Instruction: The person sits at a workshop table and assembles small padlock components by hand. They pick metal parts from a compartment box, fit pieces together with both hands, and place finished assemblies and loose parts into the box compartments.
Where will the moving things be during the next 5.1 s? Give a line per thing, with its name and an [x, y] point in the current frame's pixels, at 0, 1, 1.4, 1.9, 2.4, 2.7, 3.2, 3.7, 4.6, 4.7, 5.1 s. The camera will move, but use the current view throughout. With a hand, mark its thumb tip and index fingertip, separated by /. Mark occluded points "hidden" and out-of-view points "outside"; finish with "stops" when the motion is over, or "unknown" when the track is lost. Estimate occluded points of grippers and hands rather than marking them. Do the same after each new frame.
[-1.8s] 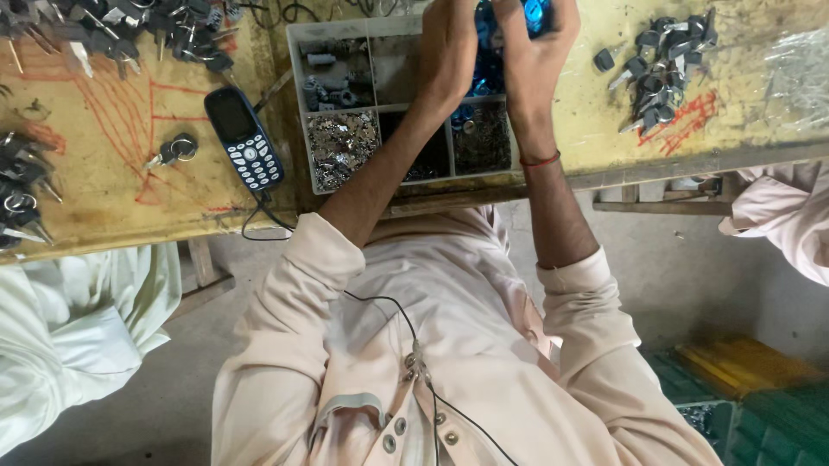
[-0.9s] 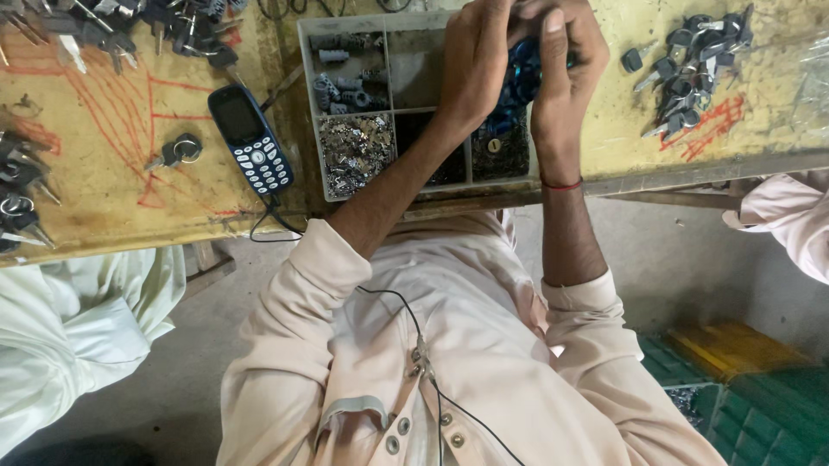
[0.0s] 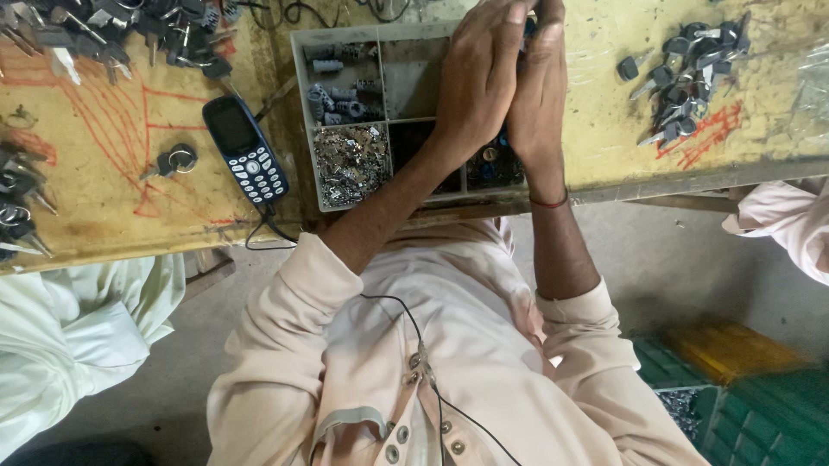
handful of blue and silver metal caps: [526, 45] [543, 73] [534, 83] [524, 101] [514, 118] stops
small blue metal cap: hidden hidden hidden hidden hidden hidden hidden [463, 136] [446, 120] [443, 117] [436, 111]
left hand: [512, 27]/[532, 0] [513, 26]/[547, 22] [502, 39]/[536, 29] [516, 68]/[527, 50] [465, 74]/[505, 44] [443, 74]/[477, 40] [488, 111]/[493, 62] [432, 118]/[433, 59] [438, 122]/[444, 96] [439, 117]/[444, 103] [442, 118]/[431, 104]
right hand: [549, 39]/outside [674, 39]/outside [623, 49]/[560, 9] [531, 80]/[545, 25] [631, 83]/[595, 35] [568, 103]/[579, 90] [541, 162]/[550, 138] [605, 82]/[615, 73] [599, 125]/[608, 107] [583, 76]/[586, 68] [554, 75]/[557, 68]

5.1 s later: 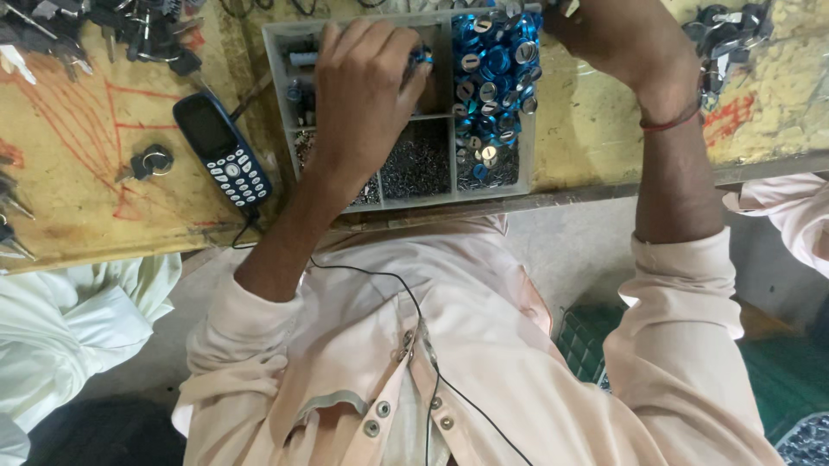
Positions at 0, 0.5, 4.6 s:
left hand: [429, 67]/[417, 49] [496, 94]/[516, 60] [401, 102]/[414, 104]
right hand: [553, 18]/[557, 11] [565, 39]/[574, 22] [525, 30]/[517, 13]

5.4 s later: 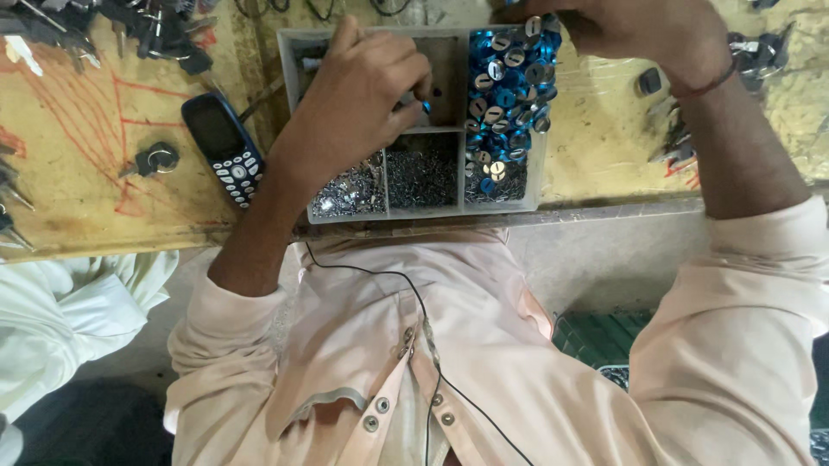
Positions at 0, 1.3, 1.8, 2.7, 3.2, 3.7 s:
left hand: [416, 109]/[413, 96] [443, 142]/[454, 122] [444, 161]/[457, 144] [373, 113]/[391, 85] [488, 149]/[492, 142] [386, 187]/[383, 180]
right hand: [550, 16]/[521, 6] [581, 131]/[593, 113] [639, 102]/[636, 98] unknown

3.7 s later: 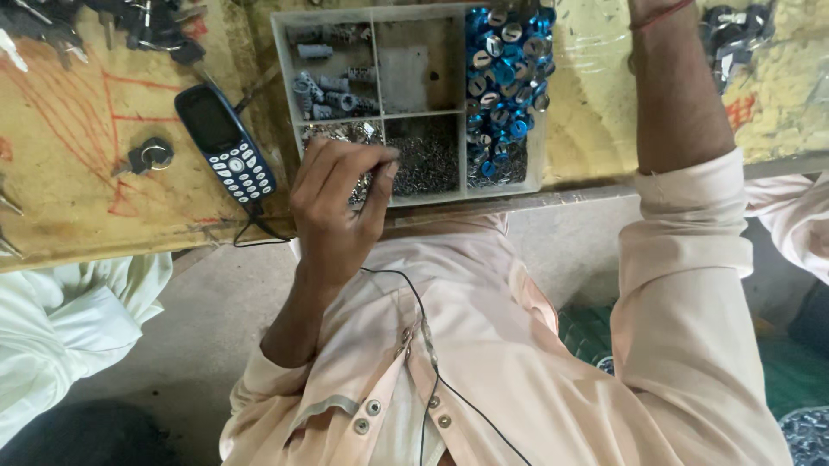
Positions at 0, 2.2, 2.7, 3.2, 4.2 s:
left hand: [392, 163]/[389, 155] [68, 225]/[16, 205] [71, 216]/[29, 197] [91, 217]/[58, 202] outside

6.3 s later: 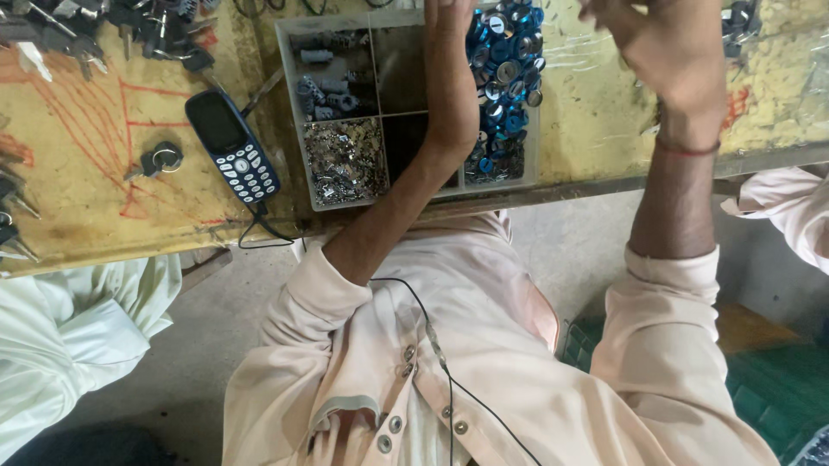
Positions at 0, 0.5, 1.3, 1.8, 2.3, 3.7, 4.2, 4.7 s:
left hand: [456, 25]/outside [442, 41]/outside [462, 45]/outside [456, 48]/outside [513, 73]/[527, 20] [499, 87]/[476, 71] unknown
right hand: [592, 11]/outside [565, 80]/[568, 52] [566, 68]/[585, 57] [626, 63]/[632, 65] [600, 99]/[599, 96] [656, 107]/[664, 108] [610, 141]/[610, 136] [612, 147]/[608, 146]

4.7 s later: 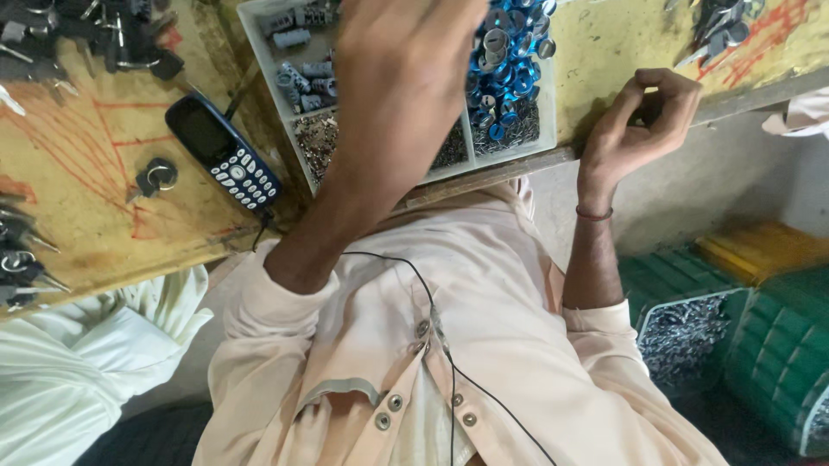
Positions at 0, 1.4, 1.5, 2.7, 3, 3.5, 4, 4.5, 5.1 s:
small grey lock cylinder: hidden hidden hidden [469, 128] [463, 139] [453, 153] [455, 156] [450, 157] [454, 206]
left hand: [457, 27]/outside [365, 172]/[352, 172] [367, 169]/[352, 167] [446, 160]/[444, 140] [437, 167]/[440, 148] [436, 173]/[435, 154] [438, 175]/[434, 158] [437, 192]/[438, 170] [450, 209]/[448, 203]
right hand: [643, 83]/[638, 82] [436, 146]/[445, 135] [435, 140]/[446, 129] [479, 134]/[472, 128] [470, 141]/[469, 136] [462, 152]/[465, 143] [473, 160]/[467, 154] [463, 163]/[461, 152] [491, 182]/[489, 171]

